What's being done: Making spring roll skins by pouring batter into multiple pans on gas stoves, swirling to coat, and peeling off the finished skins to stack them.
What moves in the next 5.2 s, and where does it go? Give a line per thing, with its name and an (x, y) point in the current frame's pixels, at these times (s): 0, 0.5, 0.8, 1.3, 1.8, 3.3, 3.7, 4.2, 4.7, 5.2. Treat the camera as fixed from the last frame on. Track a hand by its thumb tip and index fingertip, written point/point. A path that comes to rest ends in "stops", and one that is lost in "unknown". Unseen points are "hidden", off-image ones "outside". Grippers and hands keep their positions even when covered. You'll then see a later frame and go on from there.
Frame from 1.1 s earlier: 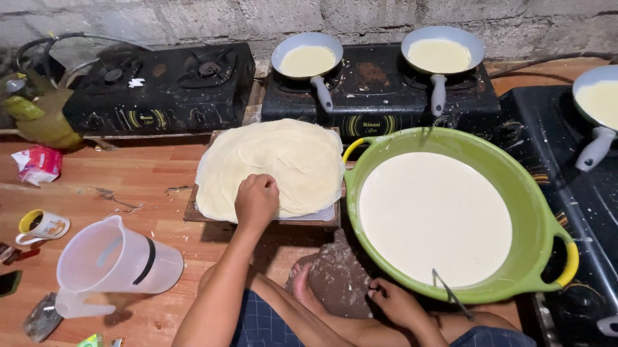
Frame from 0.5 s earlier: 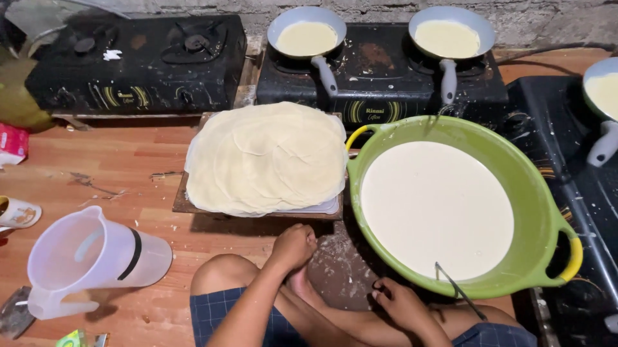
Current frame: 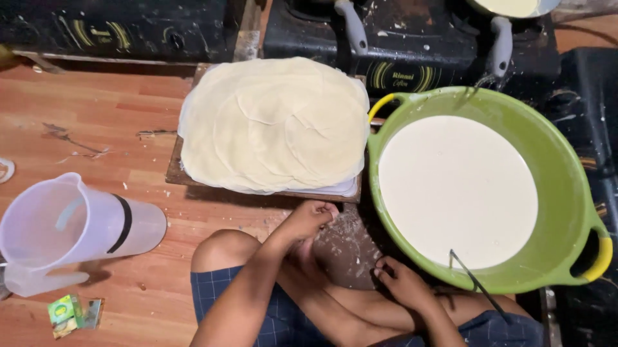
left hand: (331, 214)/(337, 215) (331, 217)/(337, 216) (333, 221)/(337, 219) (334, 222)/(335, 221) (333, 221)/(333, 220) (323, 233)/(325, 232) (336, 251)/(335, 252) (341, 260)/(340, 260) (339, 257)/(337, 257) (337, 248)/(338, 249)

